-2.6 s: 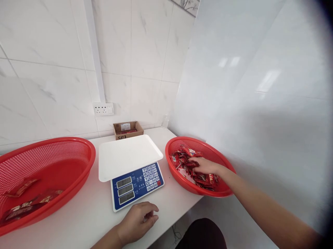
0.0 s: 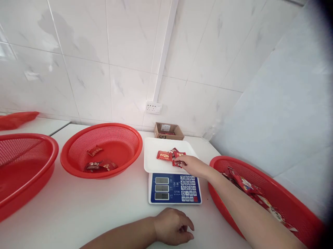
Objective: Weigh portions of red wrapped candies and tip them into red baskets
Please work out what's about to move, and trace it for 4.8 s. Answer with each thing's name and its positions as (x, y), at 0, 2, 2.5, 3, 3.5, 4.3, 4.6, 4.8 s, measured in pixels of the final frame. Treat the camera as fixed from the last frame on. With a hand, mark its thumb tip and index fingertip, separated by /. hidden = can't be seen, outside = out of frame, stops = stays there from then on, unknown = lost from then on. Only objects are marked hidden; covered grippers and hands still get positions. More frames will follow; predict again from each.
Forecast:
red and white wrapped candy: hidden hidden (258, 198) (212, 165) (167, 150) stops
left hand: (192, 241)/(195, 232) (190, 232)/(195, 229) (189, 232)/(195, 230) (190, 237)/(195, 231) (190, 240)/(195, 231) (187, 203)/(190, 202) (175, 156)/(173, 148) (174, 156)/(171, 149)
right hand: (180, 164)/(172, 161) (254, 217)/(252, 203) (258, 204)/(251, 196) (214, 164)/(211, 162) (192, 166)/(190, 161) (193, 220)/(191, 224) (194, 220)/(191, 225) (196, 222)/(192, 226)

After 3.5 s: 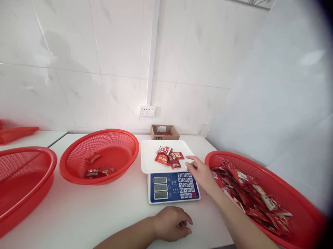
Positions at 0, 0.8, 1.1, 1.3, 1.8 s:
left hand: (190, 234)/(194, 226) (184, 198)/(187, 197) (170, 155)/(168, 148) (170, 155)/(167, 149) (179, 162)/(174, 152)
right hand: (187, 163)/(186, 159) (192, 215)/(190, 220) (193, 215)/(191, 220) stops

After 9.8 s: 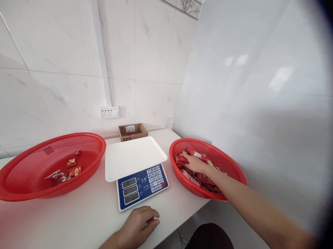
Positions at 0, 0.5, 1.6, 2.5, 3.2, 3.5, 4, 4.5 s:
red candy packet with yellow lettering: (182, 159) (187, 145) (142, 149) stops
handful of small red candies: hidden hidden hidden hidden (208, 160) (210, 154) (153, 153) (134, 155)
right hand: (184, 164)/(179, 154) (185, 147)/(185, 145) (212, 178)/(203, 172) (207, 190)/(200, 182) (206, 156)/(206, 157) (206, 150)/(206, 152) (146, 150)/(149, 149) (136, 145)/(136, 142)

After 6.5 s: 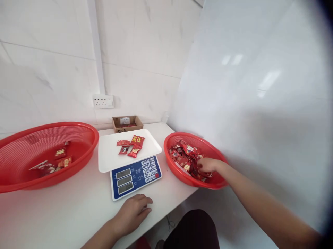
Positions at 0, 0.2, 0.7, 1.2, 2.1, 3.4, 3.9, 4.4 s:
red plastic basket with sticker: (47, 155) (47, 155) (47, 155) (47, 155) (47, 155) outside hidden hidden
red candy packet with round patterns: hidden (195, 170) (198, 161) (151, 143) (139, 152) stops
left hand: (148, 209)/(154, 204) (149, 207)/(153, 204) (148, 207)/(153, 204) (148, 212)/(152, 205) (149, 213)/(154, 207) outside (17, 168)/(22, 163) (97, 155)/(96, 150)

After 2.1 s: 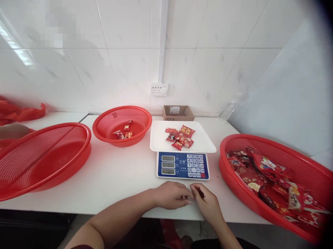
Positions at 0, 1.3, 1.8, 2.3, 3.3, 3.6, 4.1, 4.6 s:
red plastic basket: (42, 159) (42, 159) (124, 123) (126, 124) (124, 127) stops
red plastic basket with sticker: (122, 125) (92, 205) outside stops
handful of small red candies: (174, 138) (174, 138) (174, 138) (174, 138) (168, 120) (158, 125) (125, 140) (125, 140)
red candy packet with round patterns: (185, 140) (185, 140) (185, 140) (185, 140) (185, 140) (185, 140) (185, 140) (193, 142)
left hand: (190, 203)/(195, 201) (87, 149)/(98, 140) (110, 129)/(111, 127) (150, 134)/(150, 130) (162, 124)/(164, 116) (142, 119)/(141, 113) (146, 130)/(141, 128) (202, 150)/(199, 131)

